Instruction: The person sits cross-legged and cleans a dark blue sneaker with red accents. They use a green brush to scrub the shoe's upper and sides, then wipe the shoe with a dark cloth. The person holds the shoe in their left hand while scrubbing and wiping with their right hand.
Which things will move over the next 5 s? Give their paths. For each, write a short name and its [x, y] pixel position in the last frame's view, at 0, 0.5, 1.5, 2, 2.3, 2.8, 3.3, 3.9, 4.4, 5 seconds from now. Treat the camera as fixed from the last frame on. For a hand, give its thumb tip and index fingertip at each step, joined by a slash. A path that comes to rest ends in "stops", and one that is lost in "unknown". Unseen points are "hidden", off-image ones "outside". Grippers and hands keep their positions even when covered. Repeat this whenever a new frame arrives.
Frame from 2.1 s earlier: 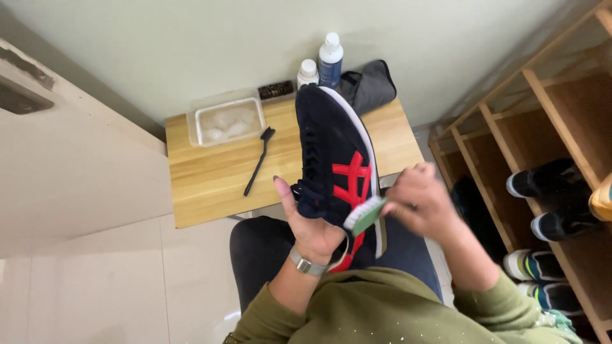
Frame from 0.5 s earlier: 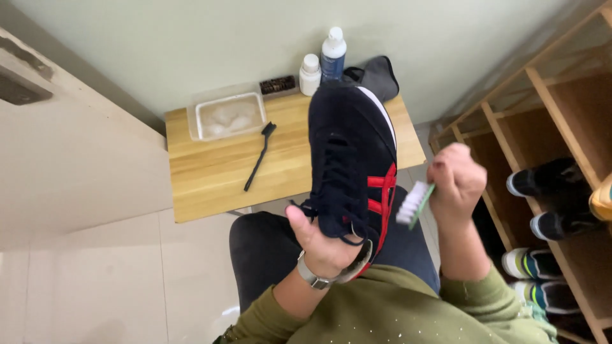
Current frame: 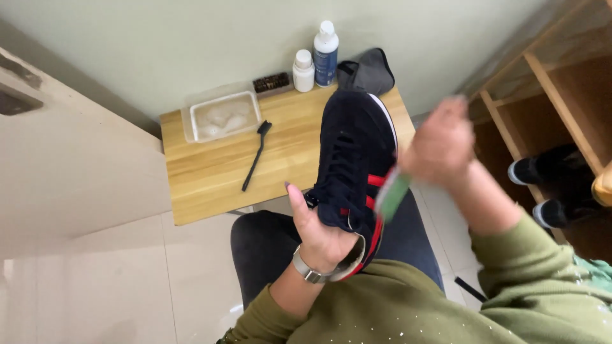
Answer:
navy sneaker with red stripes: [354, 177] [359, 175] [345, 171] [345, 170] [357, 171] [346, 167] [358, 177] [346, 170] [333, 161] [331, 167]
green scrub brush: [392, 193] [386, 197] [367, 230] [367, 219] [382, 213] [379, 188] [403, 139] [395, 154] [387, 164] [357, 208]
left hand: [290, 188]/[333, 197] [296, 177]/[358, 161] [277, 165]/[335, 142] [288, 167]/[338, 157] [312, 179]/[354, 163] [293, 172]/[343, 165] [316, 193]/[348, 177] [304, 193]/[334, 175] [308, 183]/[325, 159] [295, 163]/[311, 147]
right hand: [407, 137]/[409, 127] [381, 157]/[399, 169] [364, 196]/[382, 207] [422, 140]/[432, 120] [444, 108]/[439, 117] [404, 136]/[414, 141] [428, 106]/[429, 120] [410, 121]/[416, 143] [397, 133]/[409, 143] [372, 153]/[381, 162]

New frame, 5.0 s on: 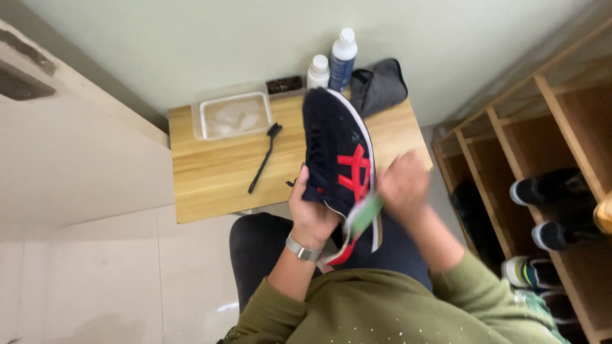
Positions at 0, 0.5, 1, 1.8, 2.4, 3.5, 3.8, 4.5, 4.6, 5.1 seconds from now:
navy sneaker with red stripes: [342, 172] [337, 169] [335, 170] [349, 159] [342, 167] [344, 184] [341, 184] [360, 193] stops
green scrub brush: [364, 214] [338, 189] [339, 184] [344, 206] [352, 188] [372, 203] [379, 188] [397, 183] [393, 173] [392, 171]
left hand: [306, 166]/[324, 150] [310, 160]/[332, 157] [351, 239]/[309, 213] [348, 213]/[324, 175] [334, 210]/[314, 181] [331, 234]/[318, 191] [332, 237]/[314, 193] [347, 244]/[348, 207] [345, 244]/[352, 211] [337, 239]/[356, 217]
right hand: [384, 160]/[392, 170] [351, 160]/[363, 179] [357, 158]/[364, 179] [369, 166]/[371, 173] [369, 161]/[373, 168] [386, 165]/[395, 176] [390, 161]/[395, 177] [411, 163]/[413, 174] [404, 159]/[414, 183] [414, 167]/[409, 171]

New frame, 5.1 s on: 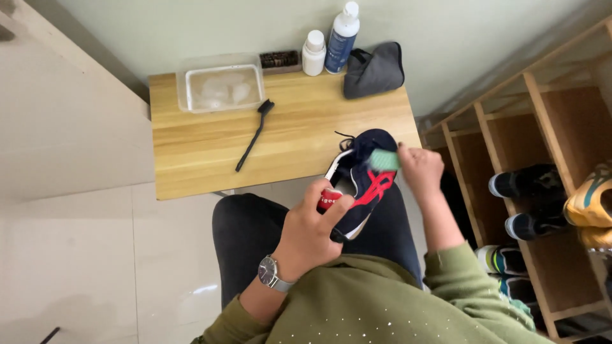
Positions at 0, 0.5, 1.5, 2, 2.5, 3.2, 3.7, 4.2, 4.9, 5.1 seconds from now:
navy sneaker with red stripes: [361, 180] [358, 177] [344, 144] [338, 144] stops
green scrub brush: [384, 161] [378, 178] [388, 152] [369, 158] [382, 143] [359, 160] [390, 132] [385, 139] [407, 108] [380, 139]
left hand: [332, 224]/[353, 202] [326, 219]/[348, 204] [301, 192]/[314, 172] [335, 192]/[334, 167] [328, 193]/[332, 173] [330, 187]/[334, 171] [332, 185]/[335, 170] [333, 189]/[336, 170] stops
right hand: [406, 158]/[400, 161] [396, 157]/[403, 176] [409, 145]/[407, 165] [393, 142]/[398, 154] [409, 130]/[412, 139] [389, 133]/[398, 145] [407, 126]/[409, 136] [404, 123]/[411, 137] [423, 107]/[426, 121] [400, 123]/[406, 137]

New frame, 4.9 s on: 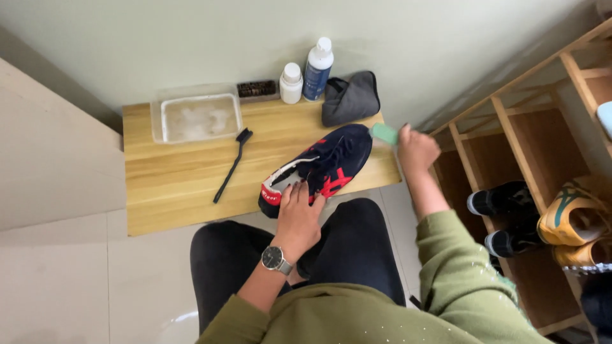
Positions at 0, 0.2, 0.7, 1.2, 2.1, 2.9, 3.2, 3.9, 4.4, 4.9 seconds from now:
navy sneaker with red stripes: [320, 168] [319, 170] [317, 168] [318, 168] [328, 169] [333, 180] [343, 181] [342, 177] [310, 163] [307, 177]
green scrub brush: [386, 134] [362, 163] [350, 177] [375, 162] [364, 158] [365, 172] [395, 175] [427, 186] [437, 188] [351, 171]
left hand: [313, 218]/[318, 197] [314, 218]/[318, 197] [316, 217]/[318, 194] [318, 220]/[320, 194] [326, 188]/[330, 165] [335, 187]/[332, 184] [313, 187]/[306, 175] [323, 157]/[326, 163] [327, 175]/[325, 166] [319, 196]/[323, 185]
right hand: [401, 133]/[405, 146] [380, 149]/[386, 161] [373, 163]/[381, 178] [390, 158]/[396, 174] [378, 156]/[380, 172] [384, 164]/[390, 181] [407, 168]/[403, 190] [431, 170]/[419, 193] [444, 170]/[422, 196] [368, 153]/[370, 163]

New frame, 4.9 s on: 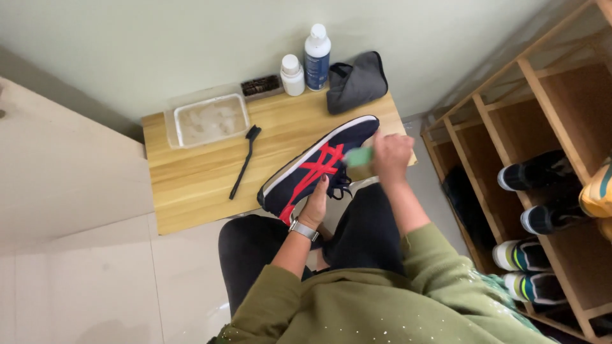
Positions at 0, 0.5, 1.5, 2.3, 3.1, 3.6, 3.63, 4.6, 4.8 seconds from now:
navy sneaker with red stripes: [316, 167] [318, 168] [327, 160] [322, 168] [306, 175] [301, 177] [302, 176] [297, 179] [297, 180]
green scrub brush: [360, 157] [330, 173] [373, 146] [382, 142] [231, 108] [224, 110] [223, 112] [219, 100] [224, 99]
left hand: [329, 185]/[333, 173] [305, 177]/[321, 167] [302, 164]/[342, 144] [335, 187]/[340, 178] [338, 202]/[336, 192] [332, 203]/[332, 193] [333, 203]/[332, 193] [333, 210]/[327, 204] [331, 210]/[326, 195]
right hand: [375, 137]/[378, 147] [357, 135]/[364, 138] [392, 127]/[394, 133] [396, 144]/[392, 157] [247, 111]/[248, 104] [239, 113]/[243, 110] [236, 115]/[239, 112] [233, 95]/[238, 90] [237, 93]/[243, 86]

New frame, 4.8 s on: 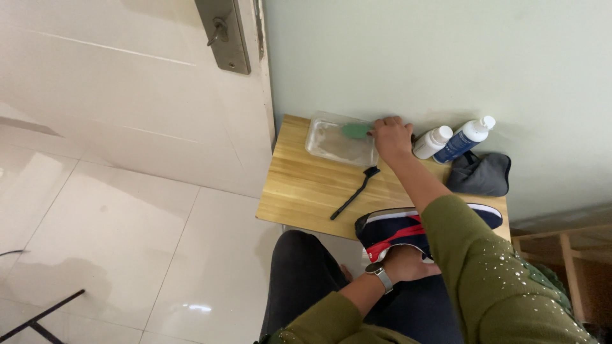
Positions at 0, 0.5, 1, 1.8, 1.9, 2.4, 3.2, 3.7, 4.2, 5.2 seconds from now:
navy sneaker with red stripes: [409, 231] [415, 230] [414, 230] [421, 231] [420, 232] [417, 231] [418, 230] [420, 228] [419, 228] [434, 220]
green scrub brush: [358, 130] [341, 146] [346, 139] [361, 145] [362, 146] [362, 144] [359, 150] [361, 143] [358, 152] [457, 222]
left hand: [447, 277]/[426, 259] [445, 265]/[414, 268] [445, 265]/[414, 270] [448, 267]/[434, 255] [449, 267]/[432, 256] [451, 266]/[433, 255] [451, 265]/[433, 254] [450, 265]/[437, 244] [455, 266]/[437, 246] [418, 218]/[443, 217]
right hand: [373, 130]/[379, 127] [354, 141]/[367, 148] [360, 138]/[369, 148] [374, 153]/[374, 143] [381, 159]/[375, 148] [379, 170]/[371, 150] [377, 173]/[369, 154] [388, 171]/[375, 148] [381, 174]/[369, 153] [464, 233]/[470, 236]

